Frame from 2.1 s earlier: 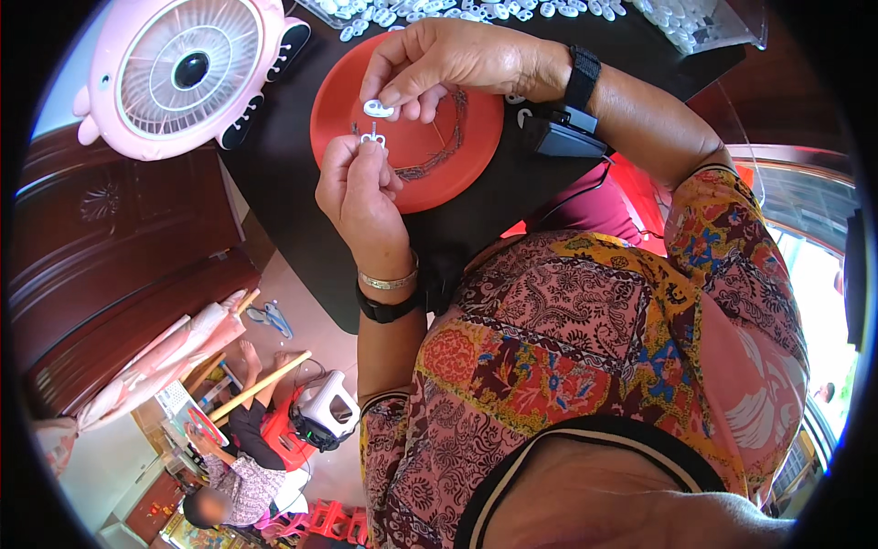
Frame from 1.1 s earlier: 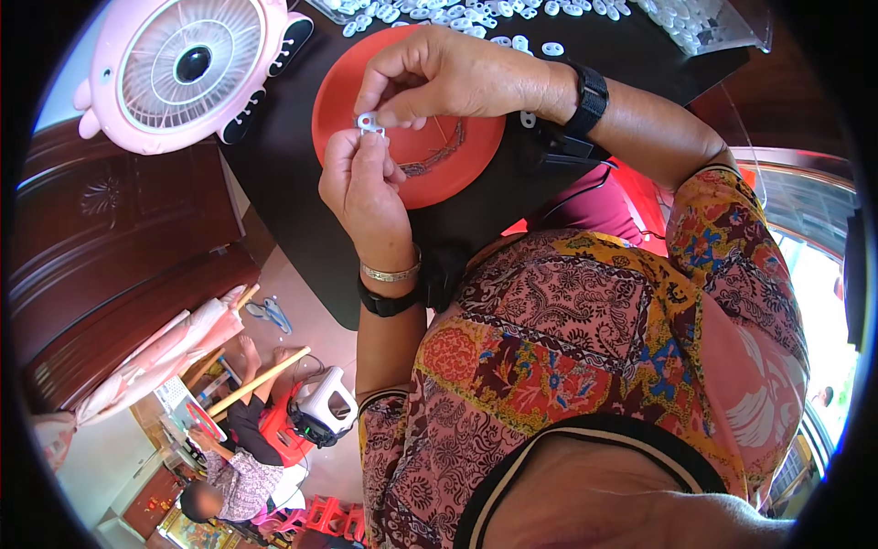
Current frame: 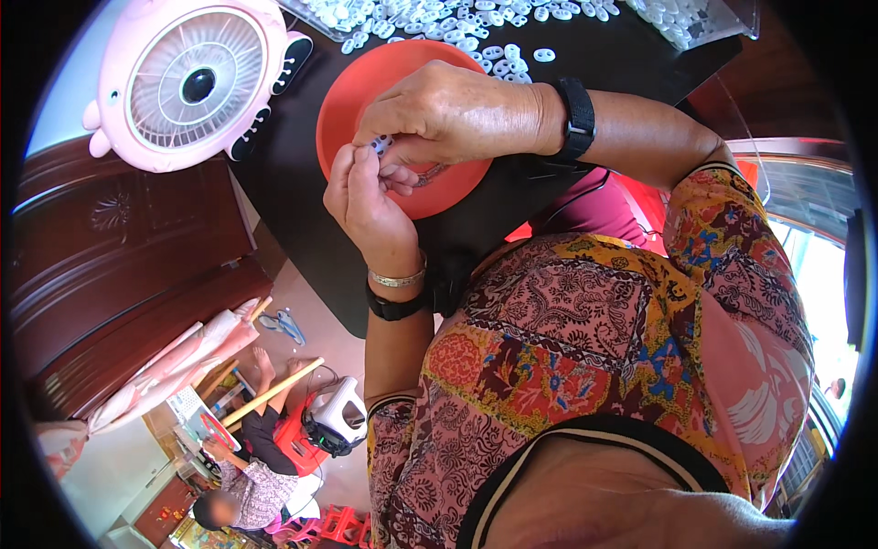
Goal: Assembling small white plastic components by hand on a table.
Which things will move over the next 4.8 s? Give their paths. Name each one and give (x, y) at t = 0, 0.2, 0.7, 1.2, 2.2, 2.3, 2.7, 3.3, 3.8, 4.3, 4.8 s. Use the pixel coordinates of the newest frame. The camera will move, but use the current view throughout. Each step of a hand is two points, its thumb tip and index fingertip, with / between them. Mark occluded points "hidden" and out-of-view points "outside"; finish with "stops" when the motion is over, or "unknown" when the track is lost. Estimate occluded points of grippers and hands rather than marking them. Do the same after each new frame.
left hand: (356, 146)/(385, 148) (363, 149)/(392, 149) (355, 159)/(382, 157) (365, 156)/(391, 163) (362, 142)/(387, 145) (362, 141)/(385, 144) (363, 140)/(382, 142) (358, 148)/(388, 150) (362, 147)/(388, 148) (355, 142)/(380, 141) (394, 120)/(414, 131)
right hand: (393, 164)/(376, 143) (398, 167)/(388, 146) (389, 178)/(379, 151) (397, 173)/(395, 153) (403, 159)/(381, 140) stops

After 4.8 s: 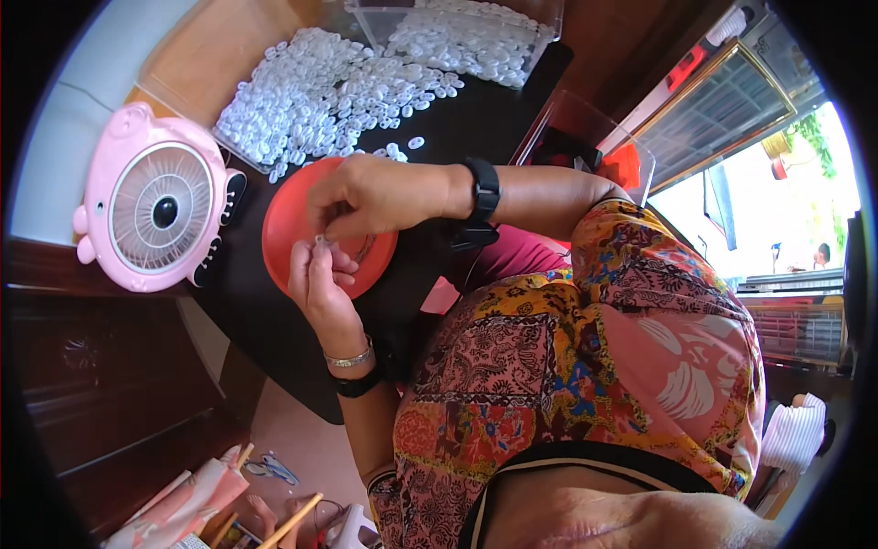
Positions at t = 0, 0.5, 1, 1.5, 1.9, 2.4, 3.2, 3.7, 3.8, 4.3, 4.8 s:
small white plastic insert: (321, 240) (273, 262) (262, 291) (301, 273) (312, 266) (320, 265) (314, 275) (316, 274) (317, 276) (316, 271) (318, 268)
left hand: (316, 241)/(335, 247) (273, 267)/(287, 268) (261, 298)/(272, 295) (298, 277)/(310, 279) (310, 269)/(323, 272) (318, 267)/(330, 271) (312, 278)/(323, 282) stops
right hand: (333, 237)/(325, 231) (326, 216)/(317, 206) (357, 242)/(354, 235) (341, 230)/(335, 221) (314, 231)/(312, 237) (319, 252)/(329, 256) (342, 166)/(344, 158) (370, 145)/(376, 138) (358, 152)/(360, 143) (316, 241)/(306, 241) (319, 256)/(309, 252)

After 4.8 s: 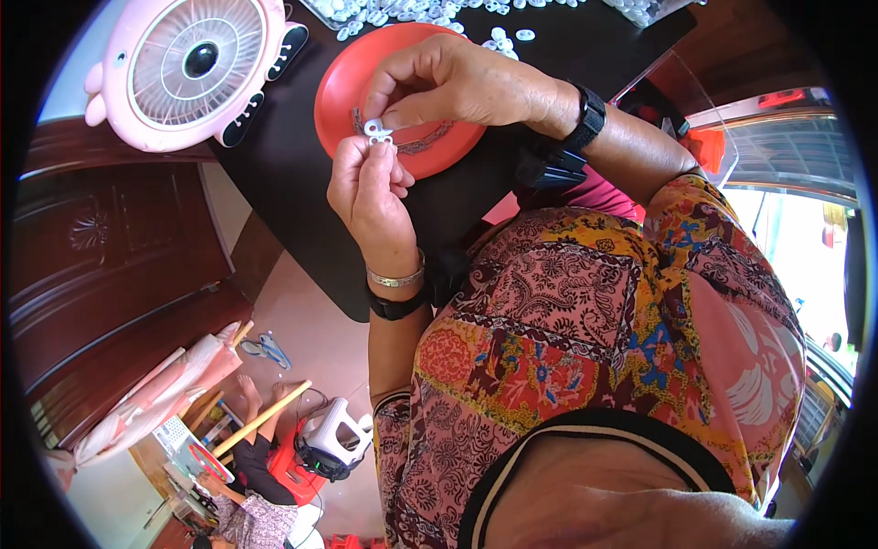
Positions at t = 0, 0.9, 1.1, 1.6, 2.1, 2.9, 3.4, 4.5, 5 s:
left hand: (375, 144)/(389, 156) (370, 131)/(395, 136) (362, 131)/(390, 131) (354, 148)/(384, 148) (351, 153)/(386, 147) (348, 155)/(382, 150) (331, 161)/(365, 156) (337, 163)/(373, 156) (361, 152)/(390, 144)
right hand: (386, 125)/(373, 120) (399, 151)/(381, 125) (394, 154)/(369, 124) (388, 167)/(373, 144) unknown

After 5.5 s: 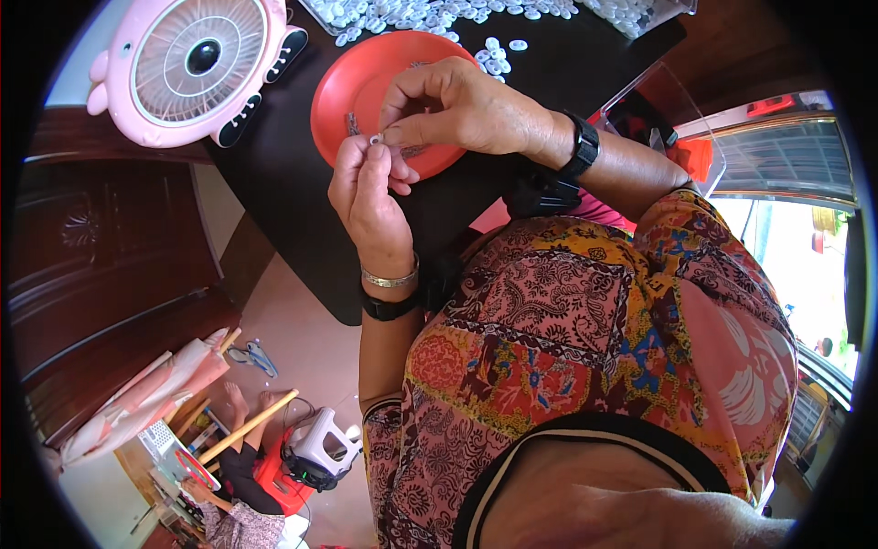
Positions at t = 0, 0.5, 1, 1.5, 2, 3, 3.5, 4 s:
small white plastic insert: (376, 140) (342, 157) (333, 162) (323, 165) (321, 166) (345, 153) (369, 149) (385, 148)
left hand: (375, 143)/(393, 154) (342, 160)/(359, 162) (327, 167)/(346, 168) (318, 175)/(336, 169) (317, 172)/(338, 171) (343, 156)/(360, 156) (365, 153)/(381, 154) (385, 150)/(394, 162)
right hand: (393, 141)/(391, 135) (404, 105)/(398, 96) (386, 147)/(379, 141) (414, 67)/(412, 52) (364, 79)/(363, 74) (376, 84)/(368, 79) (373, 121)/(387, 126) (382, 133)/(401, 135)

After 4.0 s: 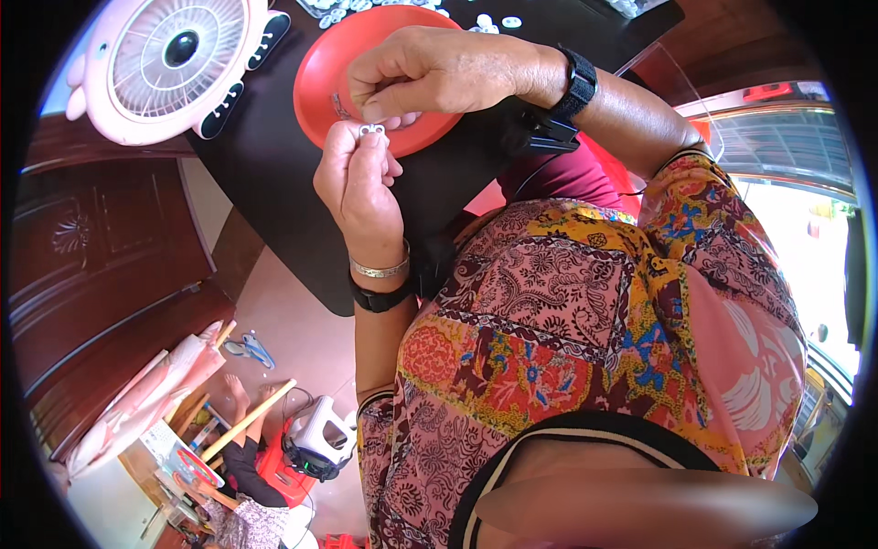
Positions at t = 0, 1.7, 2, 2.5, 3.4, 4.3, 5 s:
small white plastic insert: (372, 130) (359, 139) (364, 132) (368, 121) (345, 118) stops
small metal pin: (372, 124) (356, 129) (363, 121) (367, 113) (339, 108) stops
white oval plastic shell: hidden outside outside (369, 107) (361, 102) (352, 93) (353, 90)
left hand: (371, 133)/(382, 146) (352, 139)/(368, 144) (360, 138)/(375, 140) (367, 128)/(375, 126) (340, 123)/(359, 119) (339, 125)/(358, 133) (338, 127)/(358, 135)
right hand: (368, 115)/(388, 116) outside outside (368, 107)/(357, 111) (375, 101)/(356, 100) (356, 84)/(338, 91) (350, 84)/(346, 90)

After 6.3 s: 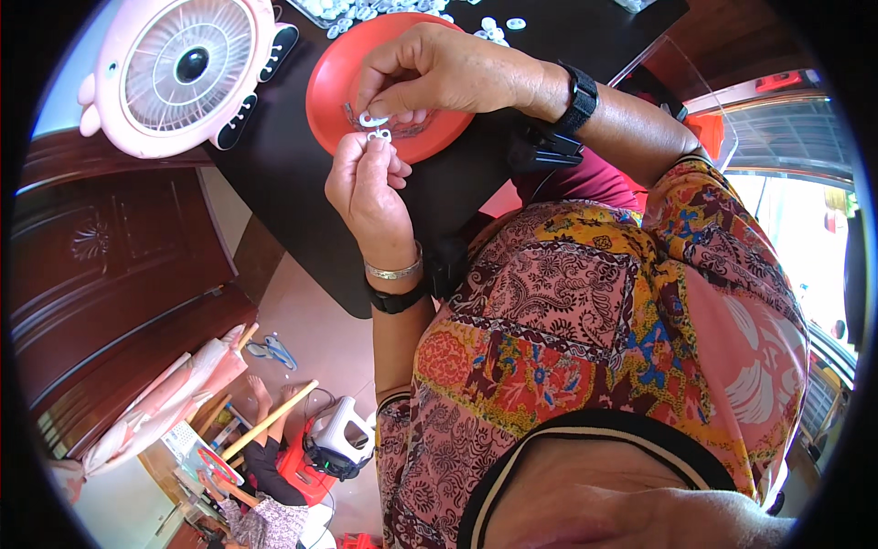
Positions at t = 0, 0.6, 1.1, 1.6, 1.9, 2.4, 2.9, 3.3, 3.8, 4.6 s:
small white plastic insert: (379, 135) (380, 136) (380, 137) (374, 136) hidden hidden hidden hidden hidden (413, 108)
white oval plastic shell: (373, 119) (375, 121) (374, 131) (367, 127) (377, 138) (378, 148) (383, 152) (383, 159) (377, 171) hidden
left hand: (373, 138)/(389, 151) (377, 137)/(391, 150) (374, 139)/(391, 156) (363, 142)/(384, 144) (360, 145)/(389, 140) (350, 153)/(380, 153) (351, 158)/(384, 165) (352, 163)/(379, 183) (351, 175)/(377, 193) (367, 160)/(397, 167)
right hand: (371, 113)/(369, 116) (374, 113)/(369, 118) (374, 121)/(371, 123) (384, 148)/(365, 129) (395, 160)/(370, 139) (393, 172)/(376, 153) (396, 182)/(373, 154) (396, 195)/(369, 166) (390, 195)/(380, 177) unknown

